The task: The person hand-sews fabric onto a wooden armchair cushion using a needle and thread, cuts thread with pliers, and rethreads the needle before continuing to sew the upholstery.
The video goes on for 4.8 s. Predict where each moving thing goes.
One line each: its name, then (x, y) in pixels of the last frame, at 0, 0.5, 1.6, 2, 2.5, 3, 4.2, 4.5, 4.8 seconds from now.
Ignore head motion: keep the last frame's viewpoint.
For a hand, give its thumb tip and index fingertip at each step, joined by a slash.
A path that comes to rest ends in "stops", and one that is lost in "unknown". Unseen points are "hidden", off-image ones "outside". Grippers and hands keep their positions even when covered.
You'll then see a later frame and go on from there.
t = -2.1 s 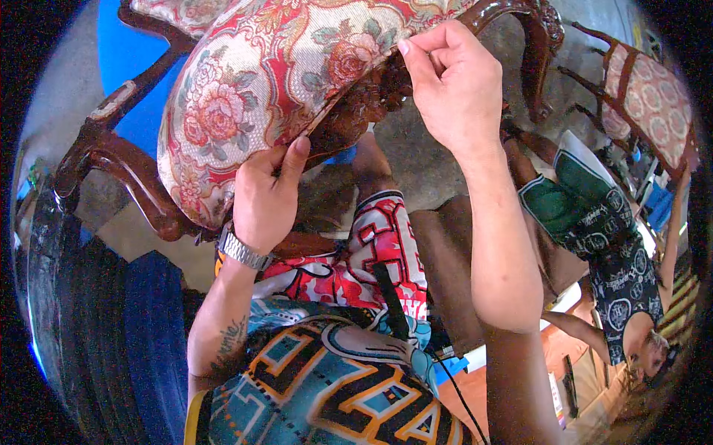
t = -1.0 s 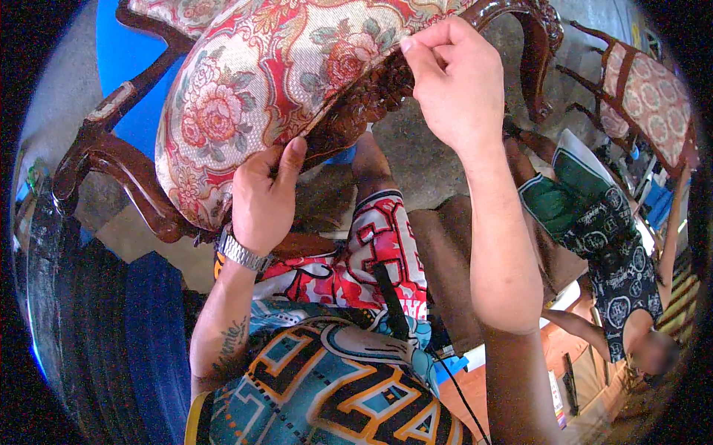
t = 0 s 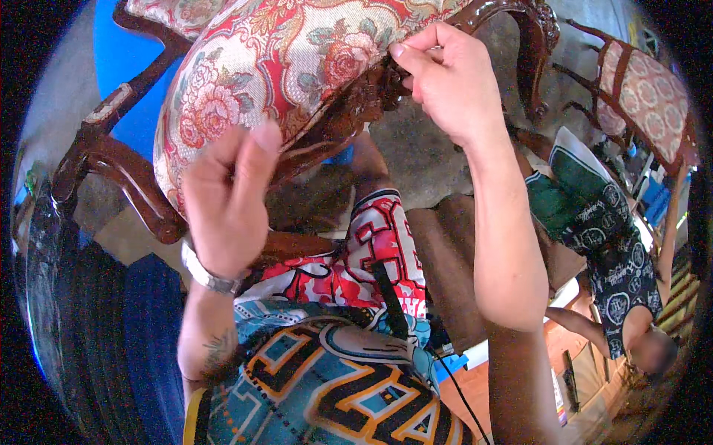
sewing needle: (389, 51) (373, 47) (387, 44) (391, 42) (391, 37) (391, 39) (388, 42) (390, 36) (381, 43)
left hand: (265, 123)/(266, 168) (209, 33)/(207, 74) (220, 29)/(216, 68) (217, 30)/(217, 69) (217, 33)/(218, 68) (217, 30)/(214, 71) (214, 35)/(214, 72) (213, 38)/(211, 74) (206, 34)/(202, 75)
right hand: (397, 51)/(408, 56) (380, 67)/(396, 69) (397, 45)/(404, 42) (407, 44)/(410, 39) (412, 41)/(412, 34) (414, 47)/(414, 42) (391, 43)/(395, 54) (397, 41)/(404, 47) (384, 54)/(388, 56)

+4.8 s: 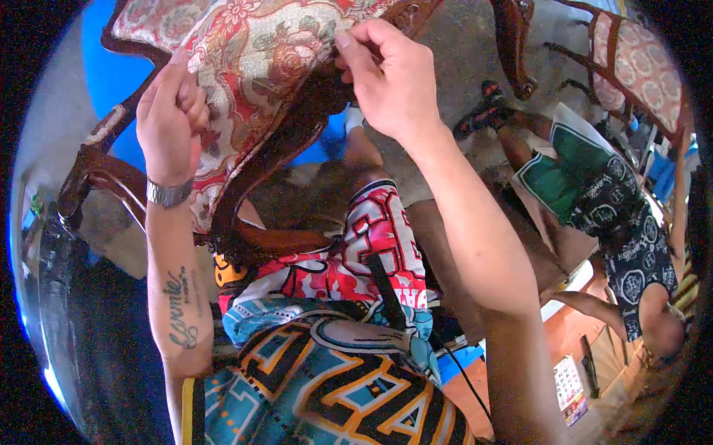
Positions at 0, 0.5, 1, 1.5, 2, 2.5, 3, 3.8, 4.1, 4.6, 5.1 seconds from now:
sewing needle: (335, 36) (301, 54) (340, 43) (329, 52) (316, 63) (303, 54) (310, 43) (314, 53) (300, 65) (360, 145) hidden
tan sewing thread: hidden hidden hidden hidden hidden (382, 50) (363, 44) (369, 59) (368, 60) (359, 110) (288, 202)
left hand: (176, 54)/(177, 90) (164, 78)/(169, 106) (209, 53)/(214, 87) (238, 56)/(238, 82) (210, 43)/(230, 76) (180, 51)/(210, 68) (200, 43)/(224, 64) (211, 18)/(235, 38) outside/(244, 7) (234, 30)/(239, 34) (291, 194)/(292, 174)
right hand: (339, 45)/(345, 47) (309, 67)/(315, 60) (345, 51)/(360, 39) (457, 35)/(474, 2) (323, 80)/(334, 67) (306, 73)/(315, 62) (307, 61)/(319, 48) (316, 63)/(319, 60) (302, 71)/(308, 70) (395, 194)/(371, 205) (336, 299)/(330, 308)

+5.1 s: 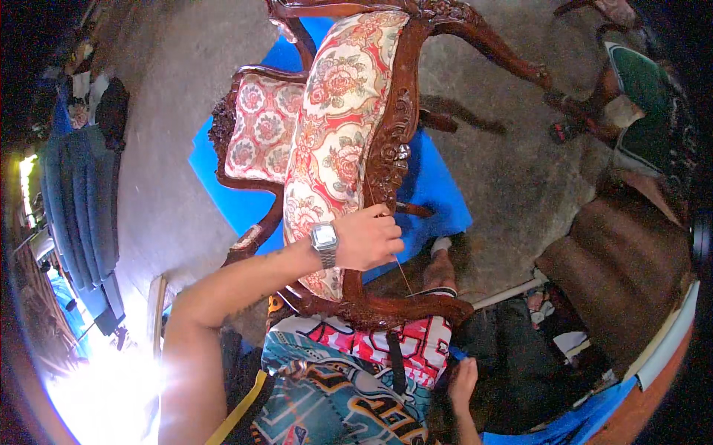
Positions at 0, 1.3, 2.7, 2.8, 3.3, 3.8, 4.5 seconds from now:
tan sewing thread: (403, 276) (393, 263) (366, 194) stops
left hand: (392, 266)/(389, 250) (367, 172)/(360, 150) (356, 187)/(353, 165) (356, 187)/(354, 165) (355, 189)/(352, 172) stops
right hand: (467, 358)/(462, 368) (464, 377)/(462, 384) (373, 143)/(382, 144) (373, 143)/(382, 144) (372, 146)/(382, 147) (371, 142)/(380, 144) (366, 149)/(374, 147)

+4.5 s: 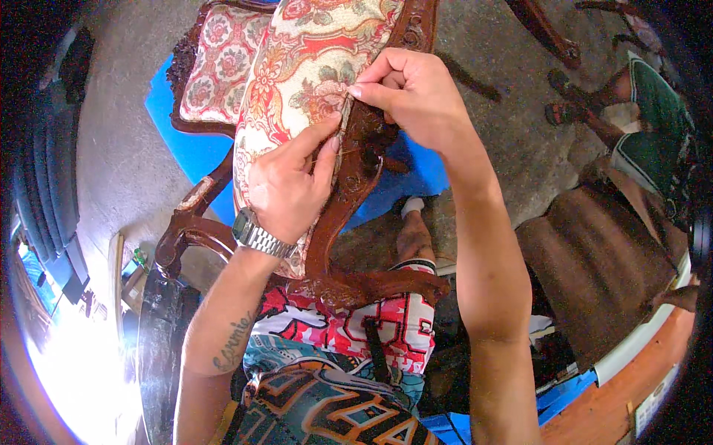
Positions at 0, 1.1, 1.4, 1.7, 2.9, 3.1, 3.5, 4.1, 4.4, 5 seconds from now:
sewing needle: (348, 90) (343, 81) (398, 100) (444, 115) (521, 321) (505, 286) (414, 140) (355, 89) (354, 88) (364, 92)
tan sewing thread: (350, 151) (358, 137) (370, 95) (395, 104) (369, 268) (392, 232) (370, 175) (367, 164) stops
left hand: (334, 142)/(334, 122) (383, 227)/(357, 165) (322, 157)/(318, 128) (356, 186)/(354, 173) (314, 185)/(308, 194) (332, 184)/(333, 223) (337, 181)/(332, 220) (339, 178)/(335, 218) (342, 178)/(340, 211) (341, 175)/(342, 207)
right hand: (357, 88)/(367, 87) (352, 83)/(366, 81) (405, 111)/(409, 79) (447, 131)/(452, 96) (527, 320)/(521, 330) (520, 304)/(514, 311) (422, 147)/(432, 149) (368, 98)/(380, 94) (369, 96)/(379, 94) (376, 94)/(384, 93)

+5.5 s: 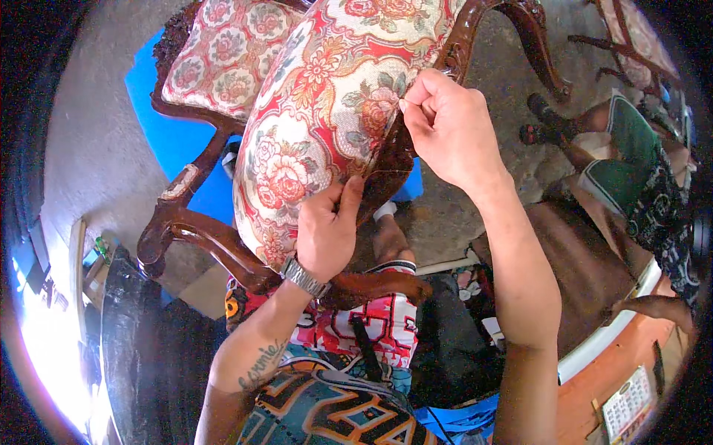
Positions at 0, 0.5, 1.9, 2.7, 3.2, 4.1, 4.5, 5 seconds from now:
sewing needle: (399, 103) (400, 105) (394, 105) (390, 94) (393, 98) (380, 98) (372, 91) (498, 133)
tan sewing thread: (385, 171) (385, 171) (391, 172) (397, 170) (394, 172) (392, 170) (409, 179) hidden
left hand: (358, 180)/(348, 207) (358, 180)/(352, 200) (358, 178)/(349, 204) (346, 176)/(343, 210) (344, 177)/(336, 213) (342, 175)/(337, 209) (356, 204)/(347, 207) unknown
right hand: (411, 111)/(416, 108) (407, 105)/(416, 109) (396, 112)/(411, 109) (395, 107)/(403, 101) (397, 110)/(404, 104) (389, 113)/(401, 110) (376, 99)/(396, 98) (466, 137)/(476, 138)

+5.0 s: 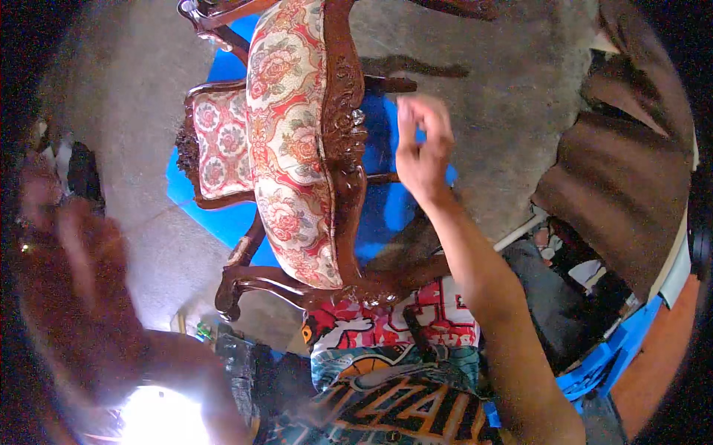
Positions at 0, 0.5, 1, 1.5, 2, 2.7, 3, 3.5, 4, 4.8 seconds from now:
sewing needle: (400, 100) (320, 168) (319, 166) (318, 165) (322, 159) (329, 158) hidden hidden hidden (490, 232)
tan sewing thread: hidden hidden hidden hidden hidden hidden hidden hidden (390, 246) (379, 231)
right hand: (376, 122)/(384, 117) (324, 171)/(329, 165) (327, 170)/(330, 155) (323, 166)/(325, 167) (326, 164)/(324, 163) (330, 161)/(337, 164) (315, 208)/(332, 219) (558, 247)/(549, 269) (487, 319)/(488, 329) (495, 238)/(491, 240)

